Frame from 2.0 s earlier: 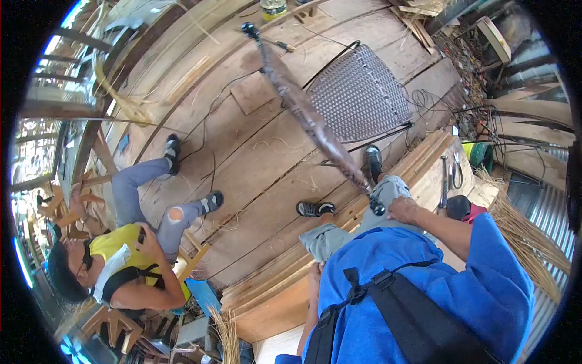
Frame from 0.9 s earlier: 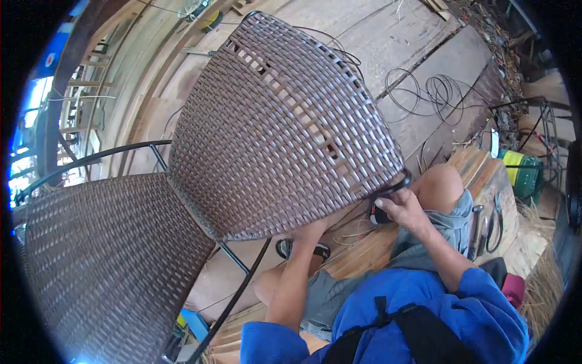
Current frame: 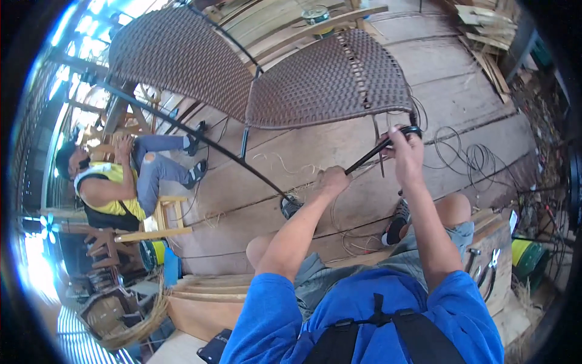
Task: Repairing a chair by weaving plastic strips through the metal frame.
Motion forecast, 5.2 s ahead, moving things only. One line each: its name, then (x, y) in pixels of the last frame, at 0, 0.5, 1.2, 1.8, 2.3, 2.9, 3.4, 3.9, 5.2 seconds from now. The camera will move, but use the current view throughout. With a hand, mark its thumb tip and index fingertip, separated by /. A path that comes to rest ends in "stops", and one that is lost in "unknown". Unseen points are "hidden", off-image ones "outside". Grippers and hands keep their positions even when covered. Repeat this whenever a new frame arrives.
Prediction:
brown woven chair with black metal frame: (277, 98) (283, 93) (290, 103) (307, 101) stops
brown plastic weaving strip: (378, 141) (378, 141) (378, 141) (395, 128) (391, 142) (380, 147) (391, 118) (389, 122) (386, 126)
left hand: (350, 175)/(341, 175) (356, 176)/(348, 180) (364, 190)/(351, 197) (385, 133)/(381, 123) (394, 150)/(377, 129) (379, 164)/(381, 172) (395, 123)/(388, 101) (382, 123)/(386, 124) (367, 138)/(369, 143)
right hand: (394, 128)/(391, 130) (402, 108)/(396, 120) (415, 122)/(407, 136) (427, 118)/(413, 128) (406, 156)/(403, 154) (379, 150)/(380, 143) (392, 109)/(387, 110) (398, 124)/(395, 113) (384, 130)/(381, 124)

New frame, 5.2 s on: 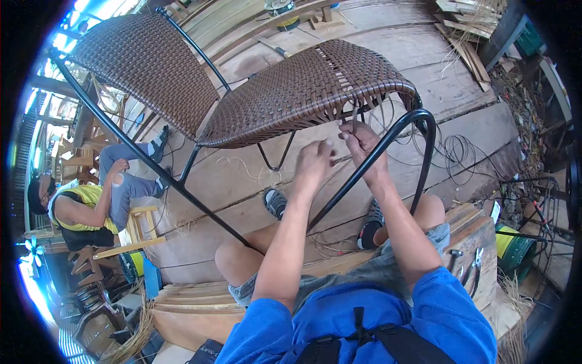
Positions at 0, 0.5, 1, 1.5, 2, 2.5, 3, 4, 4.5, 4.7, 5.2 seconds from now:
brown plastic weaving strip: (351, 129) (361, 121) (346, 129) (356, 135) (356, 122) (358, 129) (366, 155) (365, 128) stops
left hand: (330, 143)/(333, 148) (348, 121)/(354, 118) (348, 116)/(350, 107) (349, 126)/(360, 115) (349, 120)/(358, 117) (352, 123)/(355, 124) (352, 118)/(358, 122) (357, 129)/(362, 130) (365, 127)/(372, 135) (354, 124)/(362, 133) (365, 128)/(369, 116)
right hand: (348, 134)/(344, 127) (357, 138)/(362, 135) (355, 122)/(355, 108) (367, 185)/(365, 180) (382, 107)/(387, 93) (365, 147)/(363, 150) (374, 207)/(375, 208) (371, 133)/(373, 131) (368, 149)/(367, 144) (378, 144)/(370, 148) (378, 147)/(372, 155)

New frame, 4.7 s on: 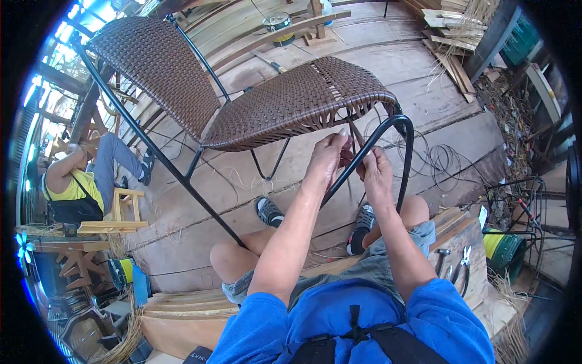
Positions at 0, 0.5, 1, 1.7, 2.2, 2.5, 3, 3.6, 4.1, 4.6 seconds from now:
left hand: (343, 131)/(350, 140) (353, 135)/(357, 125) (351, 133)/(357, 126) (354, 135)/(357, 128) (346, 131)/(351, 133) (352, 141)/(353, 142) (348, 132)/(347, 137) (337, 128)/(339, 138) (330, 124)/(327, 117) (341, 141)/(341, 133)
right hand: (365, 149)/(357, 153) (365, 151)/(359, 159) (374, 157)/(370, 160) (377, 162)/(370, 168) (363, 178)/(356, 183) (372, 165)/(372, 157) (352, 129)/(348, 128) (355, 130)/(350, 131) (357, 133)/(354, 121) (358, 133)/(351, 127)

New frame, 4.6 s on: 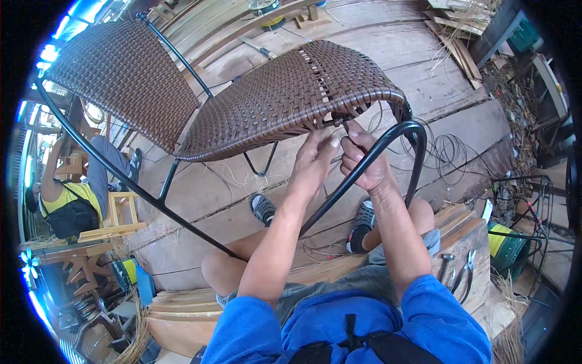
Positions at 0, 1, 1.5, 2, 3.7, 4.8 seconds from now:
left hand: (336, 143)/(336, 131) (338, 128)/(341, 117) (337, 129)/(344, 117) (342, 131)/(350, 124) (337, 128)/(341, 116) (337, 127)/(347, 116)
right hand: (355, 134)/(347, 127) (345, 142)/(351, 120) (357, 146)/(358, 137) (377, 135)/(374, 128) (375, 132)/(373, 127) (358, 121)/(359, 116)

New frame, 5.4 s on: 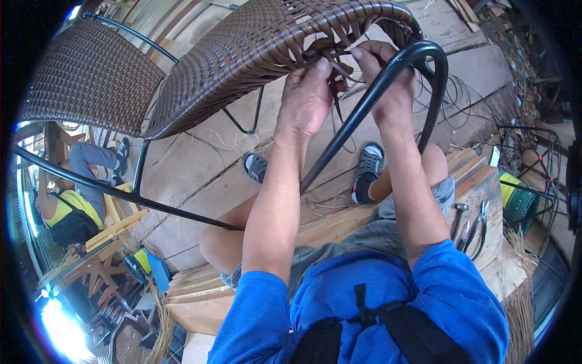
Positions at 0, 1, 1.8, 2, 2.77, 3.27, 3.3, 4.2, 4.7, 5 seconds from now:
brown plastic weaving strip: (336, 68) (336, 75) (340, 77) (340, 81) (341, 71) (340, 67) (341, 67) (338, 68) (342, 71) (340, 81)
left hand: (324, 58)/(331, 48) (322, 48)/(343, 38) (324, 55)/(346, 34) (325, 57)/(340, 41) (331, 70)/(331, 59) (325, 66)/(328, 56) (324, 65)/(328, 55) (325, 67)/(328, 51) (322, 62)/(328, 49) (326, 62)/(334, 44)
right hand: (355, 51)/(358, 50) (365, 48)/(367, 46) (367, 48)/(366, 43) (390, 50)/(369, 44) (353, 51)/(356, 52) (363, 53)/(360, 51) (363, 54)/(361, 52) (359, 56)/(356, 50) (387, 51)/(382, 47) (385, 49)/(374, 41)

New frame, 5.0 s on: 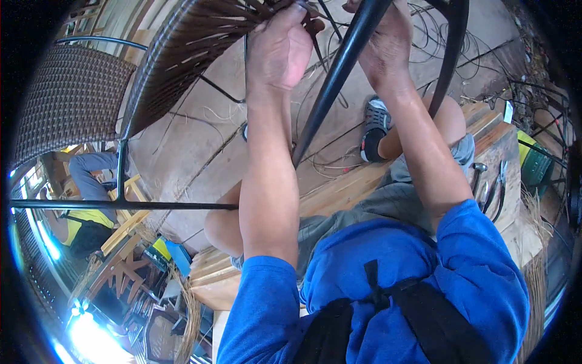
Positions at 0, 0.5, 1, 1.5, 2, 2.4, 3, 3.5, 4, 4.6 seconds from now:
brown plastic weaving strip: (323, 25) (320, 18) (309, 21) (312, 16) (297, 9) (334, 20) (355, 39) (354, 45) (353, 46) (304, 16)
left hand: (301, 6)/outside (291, 4)/outside (303, 15)/(310, 1) (290, 11)/(305, 6) (293, 11)/(306, 6) (299, 11)/(320, 15) (296, 8)/(321, 17) (293, 9)/(323, 29) (279, 19)/(305, 24) (297, 31)/(314, 40)
right hand: outside outside (318, 2)/outside (353, 10)/outside (317, 16)/(318, 5) (353, 46)/(348, 55) (414, 113)/(403, 116) (411, 133)/(398, 138) (395, 121)/(388, 121) (326, 0)/outside

